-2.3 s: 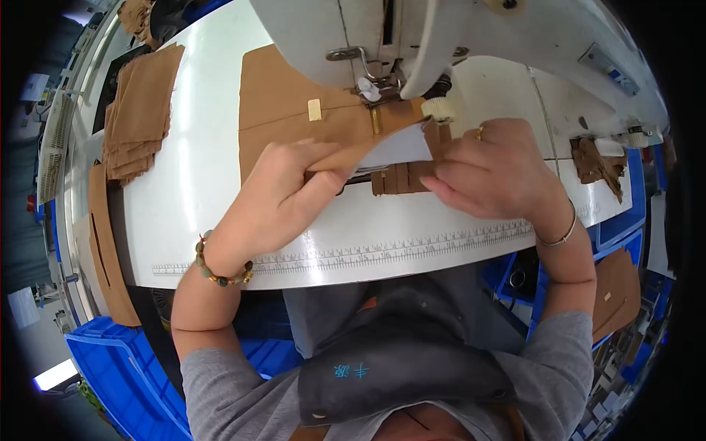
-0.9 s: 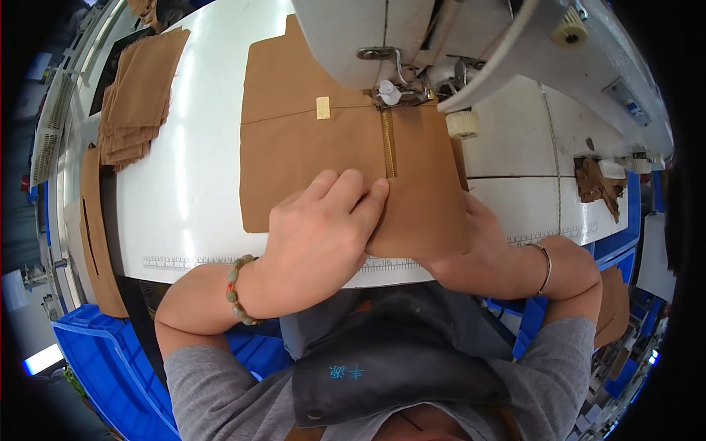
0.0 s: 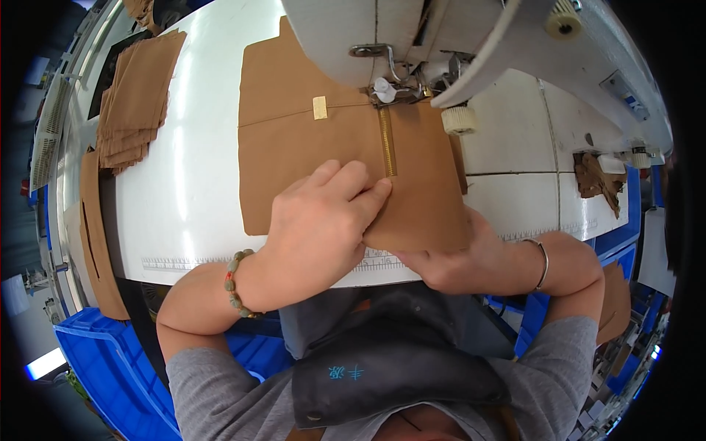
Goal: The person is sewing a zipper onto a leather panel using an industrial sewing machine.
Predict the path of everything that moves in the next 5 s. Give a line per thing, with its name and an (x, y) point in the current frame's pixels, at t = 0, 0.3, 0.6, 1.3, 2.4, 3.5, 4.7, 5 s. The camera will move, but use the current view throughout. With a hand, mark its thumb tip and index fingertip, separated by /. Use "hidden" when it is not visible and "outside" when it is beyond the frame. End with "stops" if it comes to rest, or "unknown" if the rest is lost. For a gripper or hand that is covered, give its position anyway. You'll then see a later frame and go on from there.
brown leather panel with zipper: (351, 143) (351, 142) (353, 144) (350, 143) (345, 100) (342, 98) (334, 91) (334, 90)
left hand: (355, 221)/(388, 183) (354, 222)/(386, 185) (376, 247)/(386, 185) (370, 199)/(380, 184) (367, 154)/(377, 126) (385, 176)/(372, 124) (381, 160)/(369, 116) (377, 155)/(367, 115)
right hand: (417, 246)/(396, 221) (414, 248)/(394, 220) (414, 267)/(409, 245) (402, 214)/(398, 164) (391, 170)/(395, 126) (392, 166)/(389, 124) (394, 155)/(394, 114) (393, 156)/(398, 115)

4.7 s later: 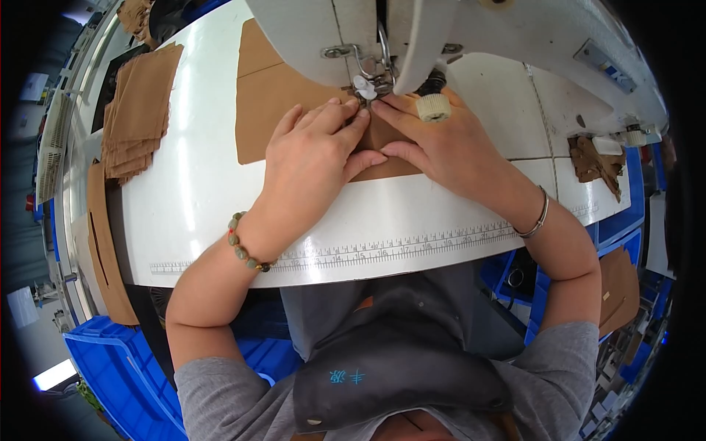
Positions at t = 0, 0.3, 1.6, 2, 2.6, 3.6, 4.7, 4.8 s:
brown leather panel with zipper: (325, 94) (325, 92) (442, 114) (435, 109) (449, 104) (470, 129) (405, 102) (404, 103)
left hand: (375, 157)/(361, 115) (371, 152)/(358, 114) (363, 161)/(366, 131) (358, 155)/(364, 130) (397, 118)/(409, 100) (429, 159)/(452, 121) (334, 136)/(357, 122) (331, 135)/(352, 128)

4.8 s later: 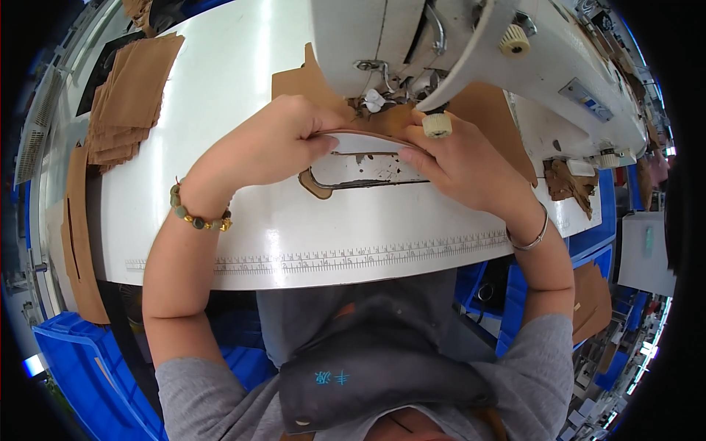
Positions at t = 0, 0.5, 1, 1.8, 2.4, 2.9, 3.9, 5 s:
brown leather panel with zipper: (397, 119) (384, 129) (389, 136) (393, 121) (390, 120) (386, 117) (439, 108) (443, 105)
left hand: (325, 143)/(344, 138) (316, 177)/(343, 141) (330, 159)/(356, 123) (342, 156)/(361, 124) (349, 153)/(361, 123) (347, 155)/(360, 123) (352, 165)/(356, 132) (348, 148)/(353, 125)
right hand: (404, 157)/(404, 143) (409, 172)/(391, 140) (408, 174)/(397, 123) (648, 153)/(650, 151) (653, 144)/(649, 141) (636, 150)/(633, 142) (382, 148)/(383, 131) (374, 149)/(380, 127)

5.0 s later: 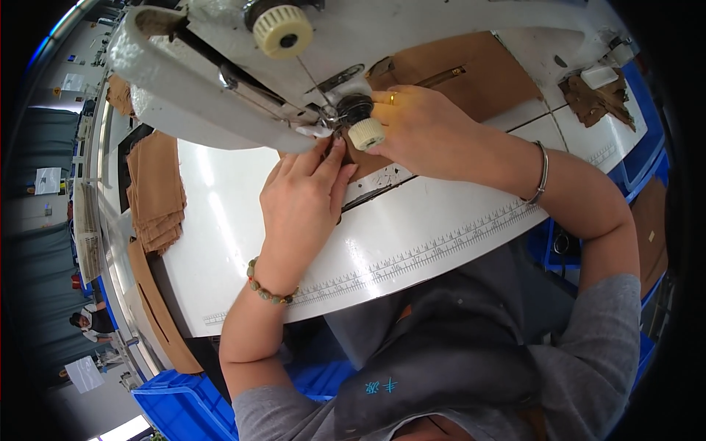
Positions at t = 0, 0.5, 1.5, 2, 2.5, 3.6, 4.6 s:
brown leather panel with zipper: (419, 77) (429, 74) (417, 214) (418, 217) (419, 216) (418, 194) (420, 196)
left hand: (347, 164)/(341, 141) (344, 159)/(336, 143) (366, 209)/(341, 153) (373, 209)/(342, 151) (372, 210)/(345, 148) (331, 250)/(319, 233) (398, 293)/(394, 281)
right hand: (373, 153)/(369, 129) (370, 153)/(372, 129) (386, 203)/(371, 144) (394, 213)/(369, 140) (393, 211)/(369, 138) (472, 272)/(435, 267) (476, 286)/(456, 264)

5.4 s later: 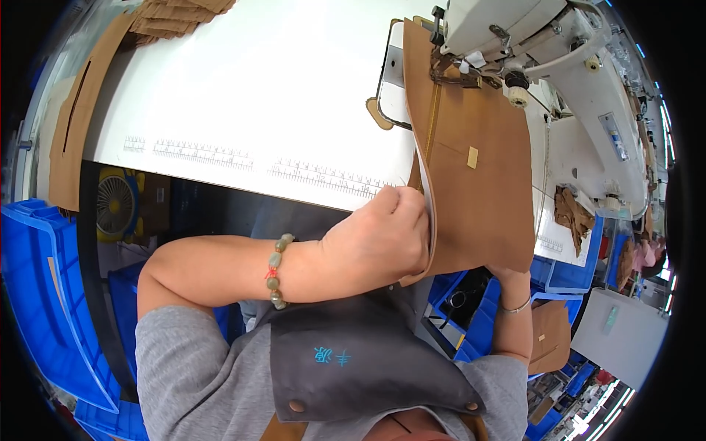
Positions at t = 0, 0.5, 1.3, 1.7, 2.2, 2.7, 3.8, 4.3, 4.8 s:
brown leather panel with zipper: (466, 165) (470, 169) (458, 166) (447, 167) (449, 171) (438, 169) (436, 161) (436, 162) (439, 150)
left hand: (394, 240)/(393, 222) (388, 239)/(389, 227) (376, 250)/(386, 228) (380, 239)/(413, 221) (365, 251)/(395, 232) (369, 243)/(390, 217) (392, 205)/(406, 140) (388, 210)/(416, 145) (397, 169)/(423, 109)
right hand: (469, 235)/(480, 211) (480, 167)/(489, 138) (485, 154)/(495, 125) (488, 132)/(497, 105) (473, 234)/(486, 198) (399, 246)/(411, 200) (411, 206)/(425, 151) (411, 221)/(429, 160) (414, 182)/(433, 126)

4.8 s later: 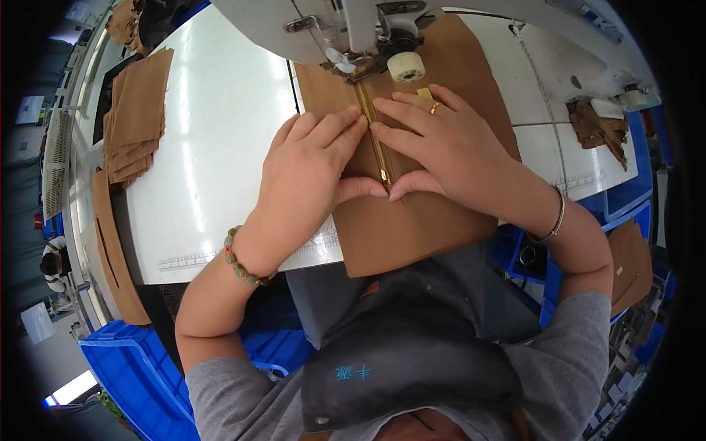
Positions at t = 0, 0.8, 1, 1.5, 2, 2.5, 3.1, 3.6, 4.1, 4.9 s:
brown leather panel with zipper: (403, 149) (398, 122) (399, 119) (396, 112) (391, 94) (389, 91) (385, 83) stops
left hand: (370, 191)/(361, 118) (364, 167)/(349, 117) (368, 183)/(359, 135) (373, 189)/(364, 134) (366, 151)/(356, 103) (372, 147)/(355, 98) (373, 173)/(356, 106) (371, 152)/(349, 91) (373, 149)/(347, 93) (367, 144)/(344, 92)
right hand: (394, 194)/(382, 128) (389, 174)/(376, 130) (389, 172)/(376, 134) (401, 186)/(387, 141) (390, 152)/(378, 110) (389, 132)/(373, 93) (388, 148)/(373, 104) (383, 129)/(372, 87) (383, 126)/(374, 88) (395, 96)/(398, 61)

